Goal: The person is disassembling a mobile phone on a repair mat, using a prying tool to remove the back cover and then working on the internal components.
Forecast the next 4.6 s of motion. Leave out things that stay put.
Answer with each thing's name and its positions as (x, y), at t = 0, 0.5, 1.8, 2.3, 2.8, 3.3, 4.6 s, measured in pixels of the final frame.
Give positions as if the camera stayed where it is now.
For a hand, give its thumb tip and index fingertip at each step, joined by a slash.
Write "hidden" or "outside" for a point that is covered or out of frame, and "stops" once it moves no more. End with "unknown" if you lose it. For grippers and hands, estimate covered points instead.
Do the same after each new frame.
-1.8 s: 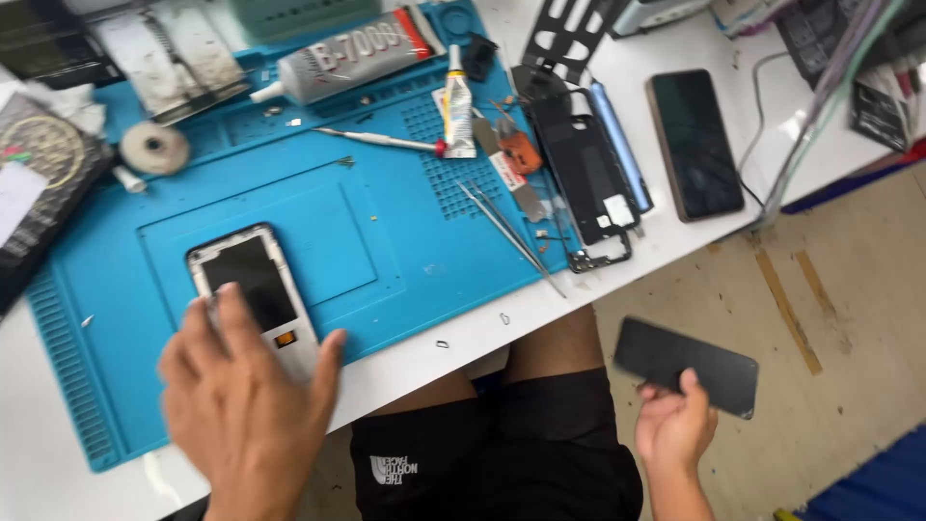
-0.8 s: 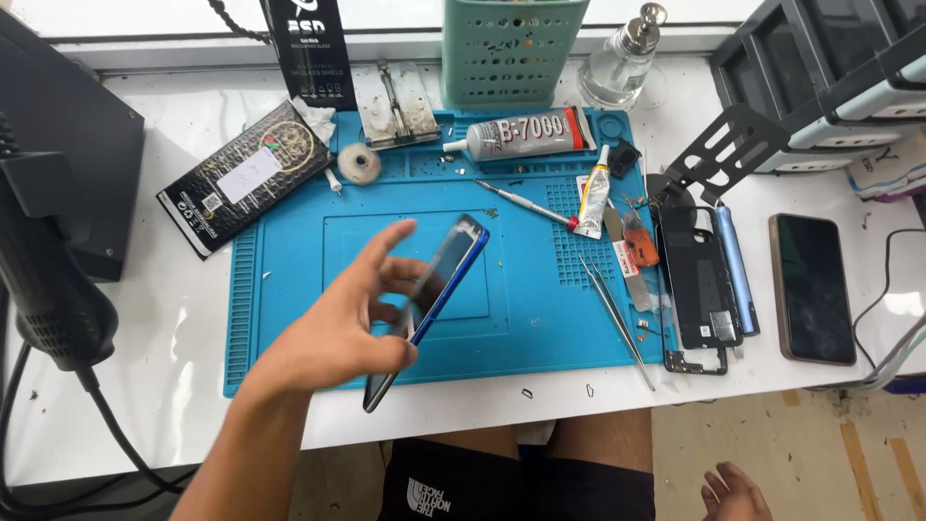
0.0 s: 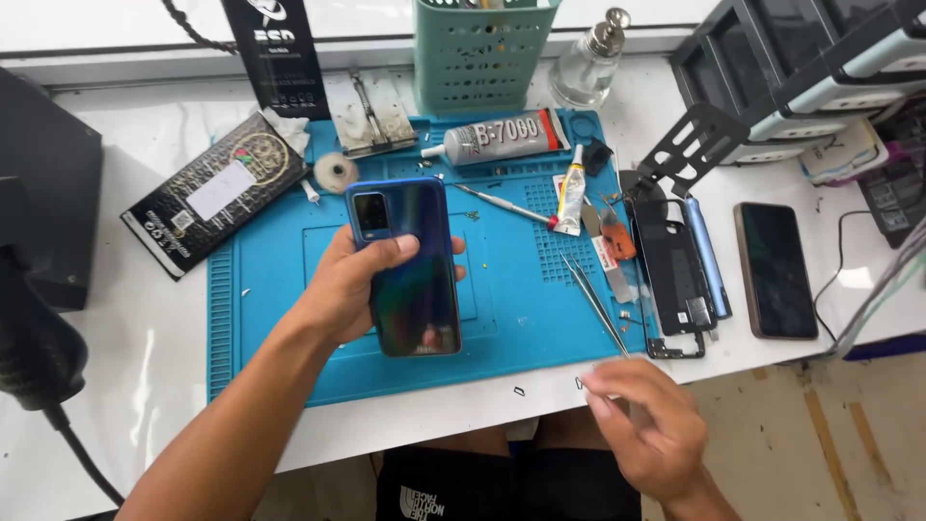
blue smartphone: (407, 268) (427, 270) (396, 277) (399, 281) (396, 285) (398, 280) (424, 284)
thin translucent plastic pry card: (634, 411) (561, 375) (783, 345) (788, 347) (687, 370) (696, 367) (677, 285)
left hand: (412, 241)/(438, 219) (440, 253)/(456, 233) (380, 259)/(370, 233) (391, 267)/(381, 256) (384, 273)/(379, 251) (388, 265)/(390, 257) (423, 263)/(428, 259)
right hand: (592, 399)/(584, 382) (534, 359)/(528, 350) (761, 329)/(784, 303) (759, 328)/(799, 300) (650, 352)/(677, 326) (666, 344)/(674, 333) (694, 295)/(693, 300)

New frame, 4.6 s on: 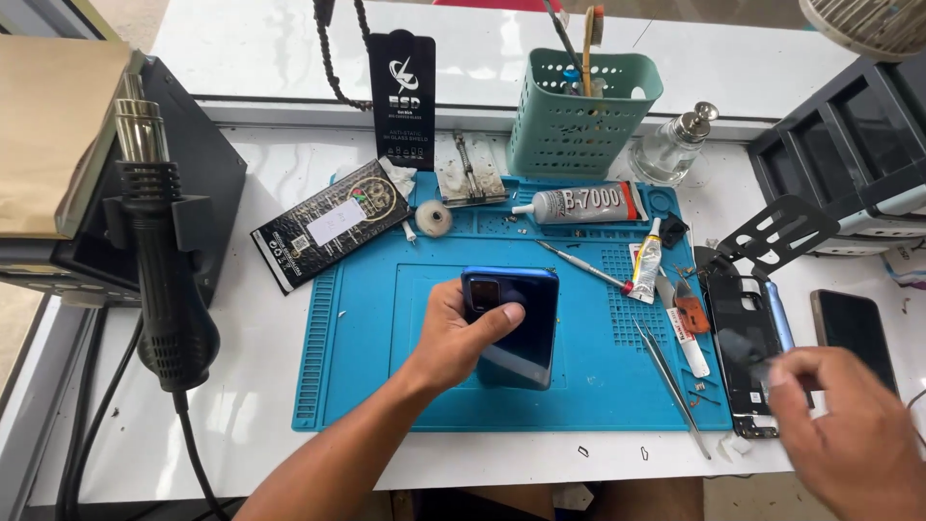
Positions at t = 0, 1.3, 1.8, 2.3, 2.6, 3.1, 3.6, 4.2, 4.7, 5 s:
blue smartphone: (514, 327) (491, 311) (483, 330) (487, 342) stops
thin translucent plastic pry card: (755, 365) (626, 372) (580, 364) hidden hidden hidden hidden hidden hidden hidden
left hand: (519, 307)/(519, 304) (486, 268)/(488, 276) (457, 269)/(485, 269) (476, 288)/(492, 285) (478, 290)/(489, 292) (481, 295)/(492, 290) (481, 295)/(490, 290) (484, 298)/(489, 294) (491, 298)/(487, 293) (491, 298)/(483, 294)
right hand: (775, 377)/(772, 383) (627, 355)/(619, 365) (579, 369)/(577, 335) (510, 361)/(517, 372) (514, 366)/(520, 372) (515, 368)/(519, 374) (514, 367)/(519, 372) (516, 369)/(521, 372) (529, 348)/(524, 357) (531, 349)/(525, 357)

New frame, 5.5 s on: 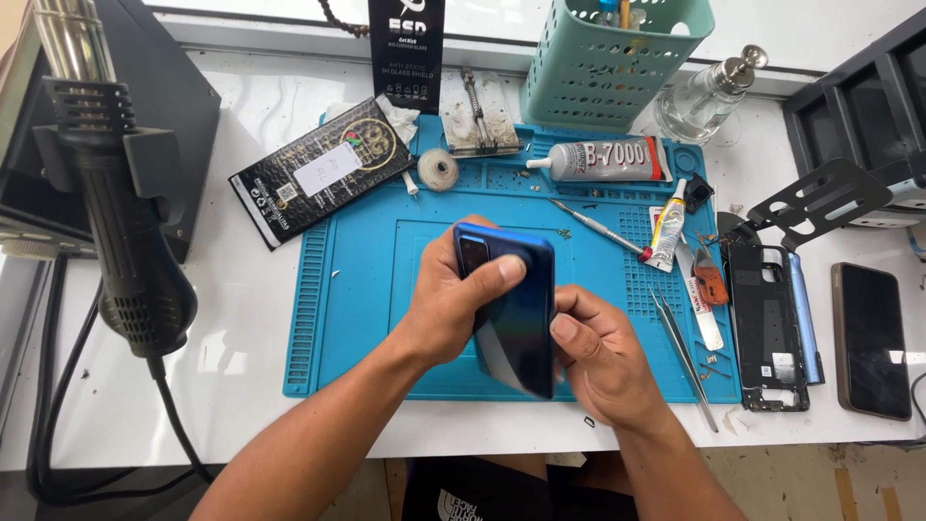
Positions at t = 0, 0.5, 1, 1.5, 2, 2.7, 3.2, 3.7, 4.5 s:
blue smartphone: (511, 310) (538, 298) (542, 304) (516, 296) (516, 298) (514, 288) stops
thin translucent plastic pry card: hidden hidden hidden (578, 329) (621, 292) (597, 262) (599, 258) stops
left hand: (514, 260)/(498, 259) (500, 284)/(523, 181) (523, 308)/(530, 184) (517, 259)/(540, 230) (521, 261)/(525, 245) (523, 269)/(530, 244) (522, 269)/(528, 245) (515, 257)/(514, 235) (517, 257)/(516, 240)
right hand: (556, 323)/(535, 316) (573, 305)/(544, 294) (576, 310)/(545, 295) (553, 330)/(535, 312) (605, 285)/(604, 266) (587, 259)/(580, 241) (586, 255)/(579, 239) (608, 257)/(601, 214) (612, 255)/(580, 247)

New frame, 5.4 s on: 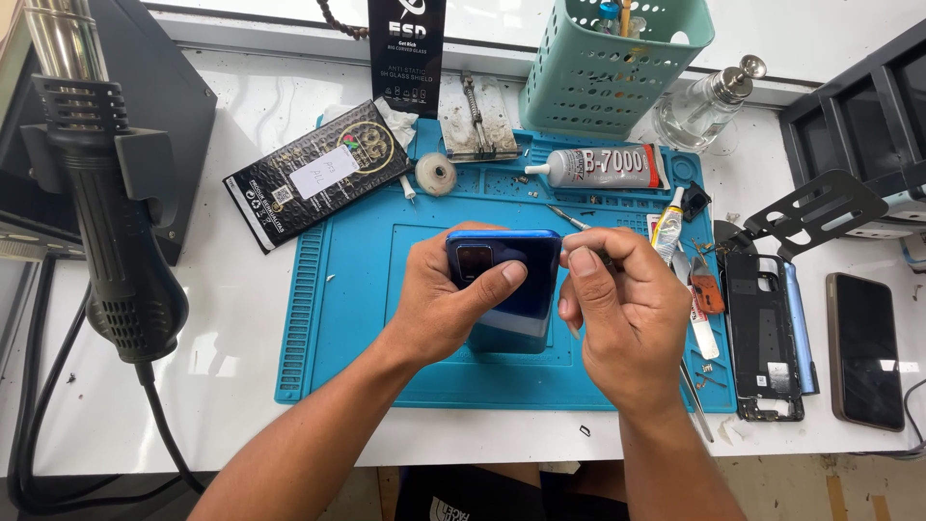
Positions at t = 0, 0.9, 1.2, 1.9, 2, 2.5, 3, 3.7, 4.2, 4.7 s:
blue smartphone: (506, 291) (508, 290) (507, 289) (520, 286) (526, 286) (541, 284) (532, 297) (507, 290) (524, 291) (557, 250)
thin translucent plastic pry card: (576, 258) (579, 256) (574, 257) (578, 261) (583, 261) (588, 274) (582, 291) (541, 303) (569, 303) (601, 273)
left hand: (516, 267)/(517, 248) (515, 269)/(517, 249) (520, 269)/(510, 228) (546, 283)/(524, 234) (553, 280)/(532, 233) (583, 291)/(544, 253) (576, 300)/(519, 254) (523, 262)/(475, 247) (573, 277)/(507, 248) (607, 250)/(560, 232)
right hand: (583, 253)/(565, 249) (579, 253)/(563, 248) (576, 261)/(564, 250) (590, 268)/(576, 253) (592, 269)/(580, 253) (599, 284)/(590, 266) (590, 300)/(581, 281) (555, 316)/(545, 296) (575, 305)/(560, 296) (596, 277)/(581, 267)

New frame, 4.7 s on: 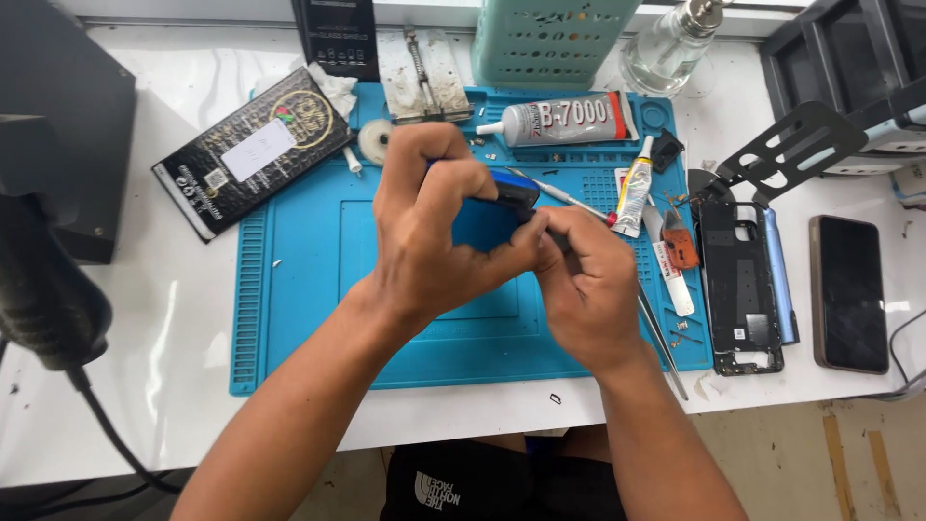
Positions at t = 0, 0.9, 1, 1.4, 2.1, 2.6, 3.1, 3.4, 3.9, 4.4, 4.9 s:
blue smartphone: (485, 210) (500, 224) (501, 226) (507, 222) (510, 229) (504, 228) (505, 225) (503, 227) (446, 218) (489, 236) (484, 236)
thin translucent plastic pry card: (544, 232) (539, 265) (544, 272) (538, 275) (530, 280) (525, 286) (522, 286) (510, 293) (496, 275) (577, 277) (569, 268)
left hand: (541, 206)/(483, 189) (563, 241)/(507, 232) (557, 230)/(506, 234) (547, 236)/(513, 232) (532, 257)/(517, 234) (511, 276)/(513, 231) (519, 272)/(518, 228) (522, 272)/(514, 234) (502, 214)/(449, 218) (432, 172)/(421, 193) (435, 183)/(431, 204)
right hand: (536, 237)/(525, 228) (527, 263)/(534, 277) (525, 266)/(539, 293) (522, 270)/(535, 294) (514, 277)/(510, 277) (507, 283)/(505, 282) (507, 283)/(506, 283) (500, 293)/(502, 303) (499, 285)/(497, 289) (576, 287)/(570, 264) (573, 278)/(563, 262)

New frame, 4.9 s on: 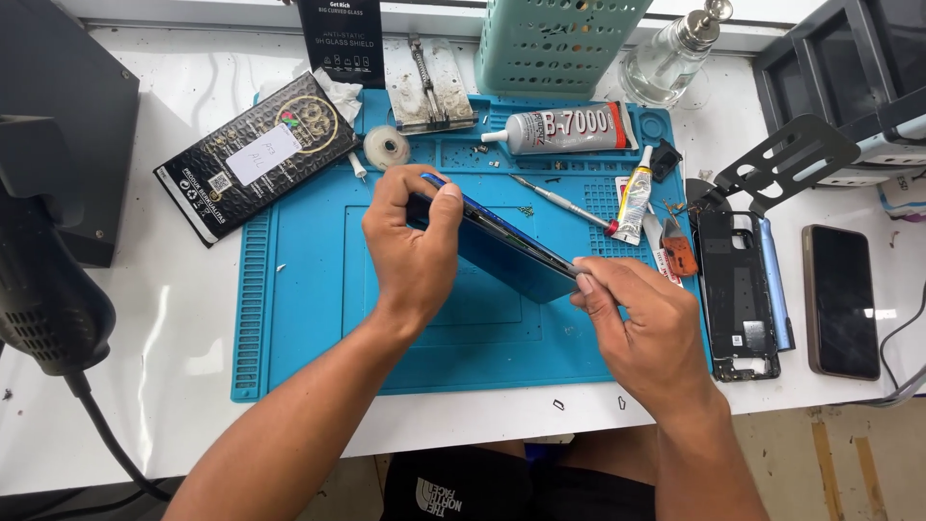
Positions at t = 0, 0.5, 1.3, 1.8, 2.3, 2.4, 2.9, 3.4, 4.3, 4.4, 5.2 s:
blue smartphone: (498, 240) (506, 249) (468, 260) (470, 256) (475, 262) (474, 263) (472, 264) (472, 259) (510, 224) (507, 218) (524, 247)
thin translucent plastic pry card: (580, 272) (580, 270) (569, 273) (574, 268) (570, 278) (569, 281) (566, 291) (560, 291) (596, 232) (588, 221) (580, 245)
left hand: (450, 188)/(445, 208) (478, 184)/(444, 210) (551, 264)/(525, 276) (555, 259)/(533, 275) (568, 290)/(527, 273) (570, 292)/(525, 276) (530, 284)/(513, 296) (534, 278)/(515, 278) (537, 249)/(500, 236) (529, 242)/(497, 226) (567, 253)/(541, 253)
right hand: (585, 282)/(574, 266) (583, 277)/(571, 260) (575, 281)/(564, 251) (582, 281)/(570, 249) (569, 295)/(570, 247) (567, 298)/(570, 249) (562, 297)/(557, 281) (564, 293)/(556, 289) (606, 240)/(597, 227) (601, 232)/(589, 219) (601, 249)/(588, 242)

